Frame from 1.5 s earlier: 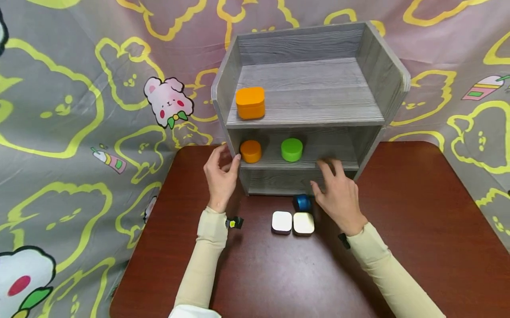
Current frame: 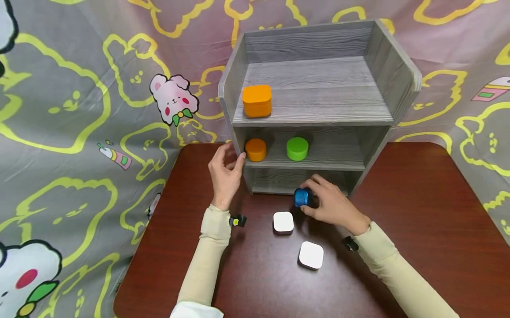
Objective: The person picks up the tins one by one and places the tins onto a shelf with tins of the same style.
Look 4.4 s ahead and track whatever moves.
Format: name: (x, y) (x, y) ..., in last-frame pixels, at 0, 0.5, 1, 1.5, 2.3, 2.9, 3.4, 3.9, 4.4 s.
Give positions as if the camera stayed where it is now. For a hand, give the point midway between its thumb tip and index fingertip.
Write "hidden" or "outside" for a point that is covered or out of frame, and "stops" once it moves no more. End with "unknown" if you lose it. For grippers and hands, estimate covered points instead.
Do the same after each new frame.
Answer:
blue round tin: (303, 198) (338, 153) (342, 152) stops
gold square tin: (311, 256) (311, 256) (311, 256) (311, 258) (316, 202) (311, 121) (311, 100) stops
right hand: (301, 197) (339, 151) (333, 185) (309, 264) (314, 202) (307, 119) (308, 96) (280, 214) (287, 213)

